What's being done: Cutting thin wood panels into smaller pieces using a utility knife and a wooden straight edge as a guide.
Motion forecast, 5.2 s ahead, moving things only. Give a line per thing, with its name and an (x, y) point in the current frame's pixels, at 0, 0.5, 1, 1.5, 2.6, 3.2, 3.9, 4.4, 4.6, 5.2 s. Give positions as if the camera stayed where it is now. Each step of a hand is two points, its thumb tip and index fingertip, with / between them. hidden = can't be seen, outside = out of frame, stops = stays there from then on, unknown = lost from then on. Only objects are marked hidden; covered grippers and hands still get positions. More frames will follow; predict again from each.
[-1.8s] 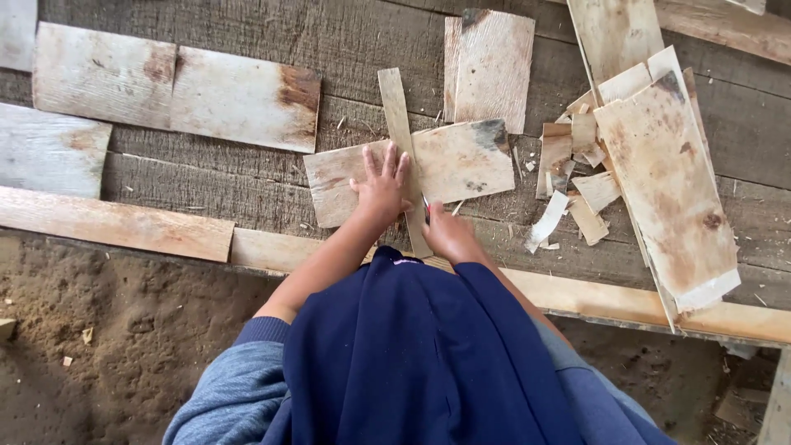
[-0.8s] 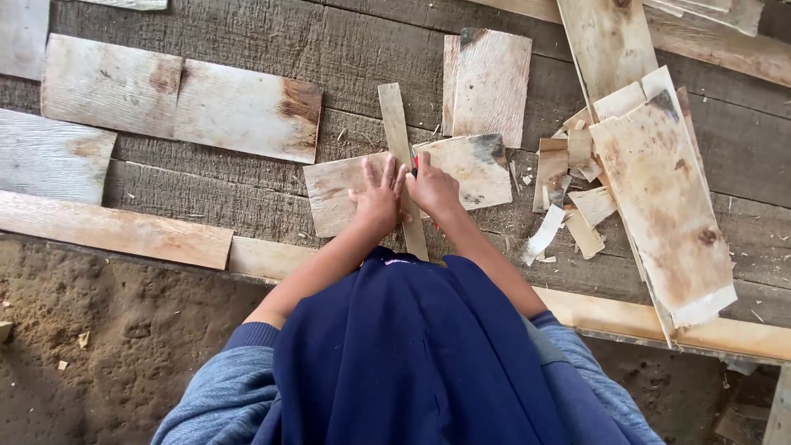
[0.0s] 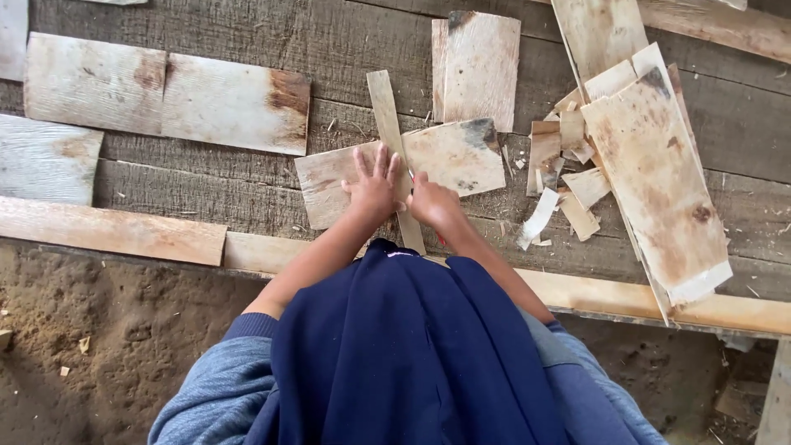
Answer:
red utility knife: (425, 205) (426, 229) (403, 152) (402, 169) (537, 238) (537, 238) (537, 238) (537, 238) (537, 238) (466, 207)
wooden straight edge strip: (395, 162) (394, 158) (394, 159) (391, 156) (411, 151) (497, 140) (507, 142) stops
short veneer panel with brown streak: (344, 185) (345, 181) (343, 184) (343, 183) (361, 176) (400, 174) (401, 176) (408, 179) (417, 161) (425, 157)
left hand: (403, 205)/(396, 156) (403, 202)/(395, 152) (402, 204)/(397, 154) (404, 206)/(397, 157) (410, 191)/(402, 146) (371, 179)/(348, 149) (352, 165)/(334, 141) (354, 165)/(350, 146) (360, 169)/(354, 150) (375, 172)/(368, 164)
right hand: (408, 194)/(421, 187) (422, 235)/(436, 231) (402, 160)/(416, 155) (404, 170)/(418, 162) (405, 217)/(419, 188) (429, 188)/(437, 165) (451, 172)/(454, 154) (458, 184)/(470, 167) (478, 202)/(482, 185) (445, 204)/(460, 196)

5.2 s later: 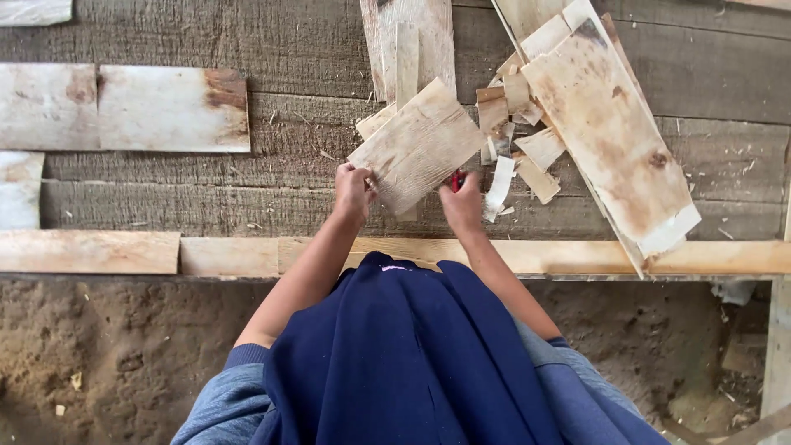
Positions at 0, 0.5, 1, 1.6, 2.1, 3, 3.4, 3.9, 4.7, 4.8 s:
red utility knife: (456, 182) (489, 180) (506, 157) (496, 99) (529, 150) (643, 167) outside outside (669, 193) (655, 189)
wooden straight edge strip: (407, 68) (508, 102) (571, 125) (571, 125) (571, 125) (513, 130) (469, 151) stops
short veneer panel with brown streak: (417, 146) (402, 121) (445, 144) (435, 142) (384, 128) (402, 144) stops
veneer piece with black corner: (377, 124) (377, 124) (404, 129) (417, 136) (430, 144) stops
long veneer panel with dark knot: (607, 131) (607, 131) (607, 131) (607, 131) (607, 131) (607, 131) (607, 131) (616, 161) (488, 154) (489, 158)
left hand: (371, 170)/(363, 163) (352, 159)/(350, 157) (401, 126)/(382, 107) (427, 138)/(398, 124) (405, 149)/(393, 110) (490, 192)/(497, 181) (548, 201)/(536, 182) (572, 182)/(566, 180) (452, 168)/(450, 157) (452, 171)/(450, 160)
right hand: (443, 191)/(457, 182) (463, 175)/(474, 167) (459, 174)/(476, 169) (457, 156)/(473, 145) (487, 176)/(504, 173) (510, 172)/(517, 168) (606, 186)/(627, 181) (604, 183)/(622, 176) (543, 168)/(557, 163) (538, 168)/(550, 164)

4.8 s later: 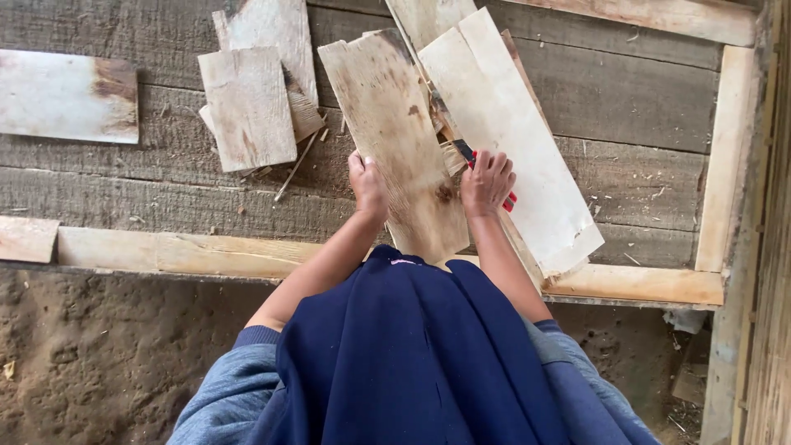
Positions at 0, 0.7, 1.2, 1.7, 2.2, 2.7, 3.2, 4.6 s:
red utility knife: (486, 173) (391, 169) (372, 160) (421, 180) (498, 192) (411, 198) (369, 204) (380, 209)
wooden straight edge strip: (392, 142) (392, 142) (370, 108) (417, 122) (509, 129) (396, 136) (344, 140) (362, 136)
long veneer panel with dark knot: (395, 146) (292, 105) (259, 114) (305, 87) (359, 153) (345, 158) (329, 154) (273, 167)
left hand: (370, 160)/(370, 149) (269, 127)/(260, 108) (236, 129)/(229, 109) (275, 85)/(269, 58) (356, 125)/(372, 117) (347, 176)/(352, 142) (334, 177)/(340, 148) (293, 130)/(279, 126)
right hand: (471, 168)/(480, 164) (381, 171)/(391, 168) (359, 162)/(370, 158) (419, 179)/(423, 173) (490, 188)/(496, 190) (398, 192)/(409, 173) (359, 204)/(369, 174) (366, 206)/(385, 177)

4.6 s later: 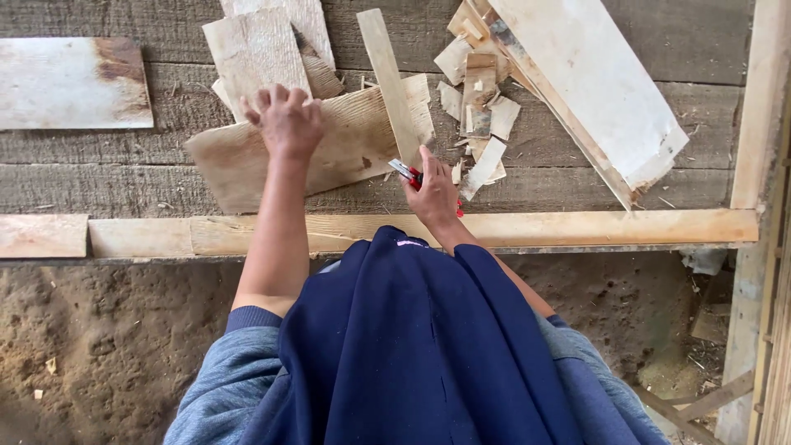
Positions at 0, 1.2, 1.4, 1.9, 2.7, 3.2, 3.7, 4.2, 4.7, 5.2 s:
red utility knife: (418, 182) (444, 166) (434, 173) (450, 159) (446, 162) (442, 155) (411, 116) (409, 119) (417, 159) (426, 189)
wooden straight edge strip: (395, 104) (406, 124) (407, 123) (403, 122) (398, 124) (397, 127) (393, 123) stops
long veneer panel with dark knot: (311, 145) (304, 158) (304, 159) (298, 160) (296, 161) (294, 163) (292, 166) stops
left hand: (319, 103)/(304, 100) (405, 165)/(402, 116) (407, 166)/(402, 119) (406, 168)/(398, 118) (403, 174)/(394, 120) (400, 175)/(394, 120) (401, 179)/(392, 118) stops
right hand: (402, 179)/(421, 147) (431, 175)/(437, 167) (422, 183)/(428, 174) (434, 168)/(439, 163) (431, 157)/(446, 145) (427, 144)/(438, 140) (400, 127)/(417, 118) (406, 132)/(417, 116) (425, 177)/(428, 164) (429, 207)/(435, 196)

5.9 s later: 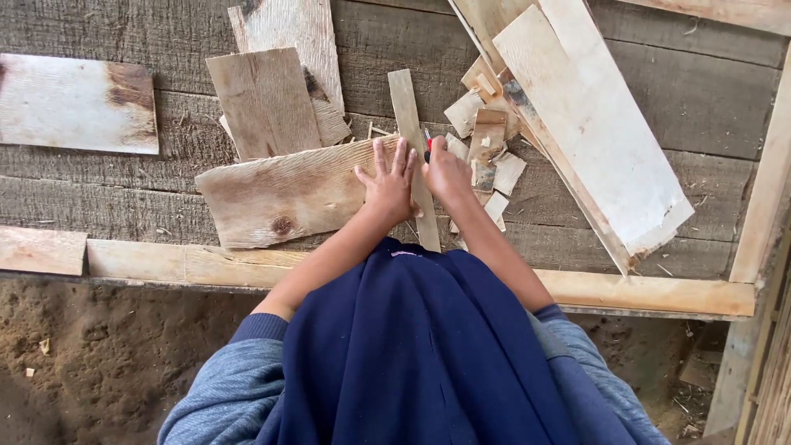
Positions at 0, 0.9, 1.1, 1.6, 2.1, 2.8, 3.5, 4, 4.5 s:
red utility knife: (429, 147) (436, 182) (438, 197) (443, 226) (434, 150) (428, 147) (439, 210) (440, 176) (427, 146)
right hand: (428, 164)/(440, 147) (440, 201)/(446, 185) (444, 217)/(450, 205) (448, 242)/(452, 234) (434, 164)/(445, 149) (431, 163)/(436, 149) (447, 230)/(451, 218) (442, 193)/(450, 180) (430, 162)/(436, 149)

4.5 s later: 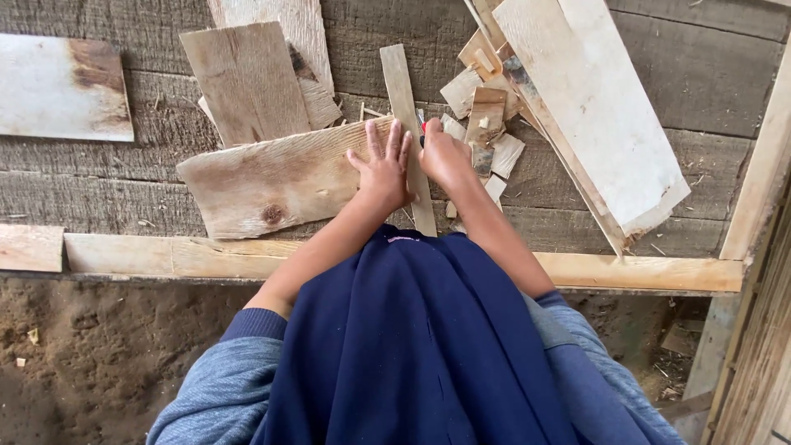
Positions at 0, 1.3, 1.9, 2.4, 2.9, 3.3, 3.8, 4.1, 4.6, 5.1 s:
red utility knife: (425, 132) (434, 159) (427, 152) (434, 180) (441, 218) (429, 165) (427, 170) (432, 183) (440, 214) (473, 193)
wooden straight edge strip: (409, 141) (410, 148) (410, 148) (413, 152) (410, 148) (408, 149) (408, 147) (410, 150) (413, 150) (471, 121)
long veneer panel with dark knot: (300, 177) (303, 178) (304, 178) (308, 179) (304, 178) (303, 178) (303, 174) (306, 174) (310, 176) (320, 171)
left hand: (417, 199)/(406, 136) (414, 198)/(408, 137) (417, 201)/(408, 139) (418, 201)/(409, 141) (416, 198)/(407, 139) (416, 198)/(405, 138) (413, 194)/(406, 136) (411, 196)/(407, 139) (416, 199)/(409, 138) (399, 161)/(389, 118)
right hand: (429, 149)/(434, 135) (432, 177)/(443, 161) (434, 168)/(439, 156) (445, 197)/(446, 183) (451, 232)/(455, 219) (431, 181)/(439, 170) (435, 189)/(437, 179) (443, 204)/(443, 194) (449, 230)/(452, 217) (461, 201)/(478, 196)

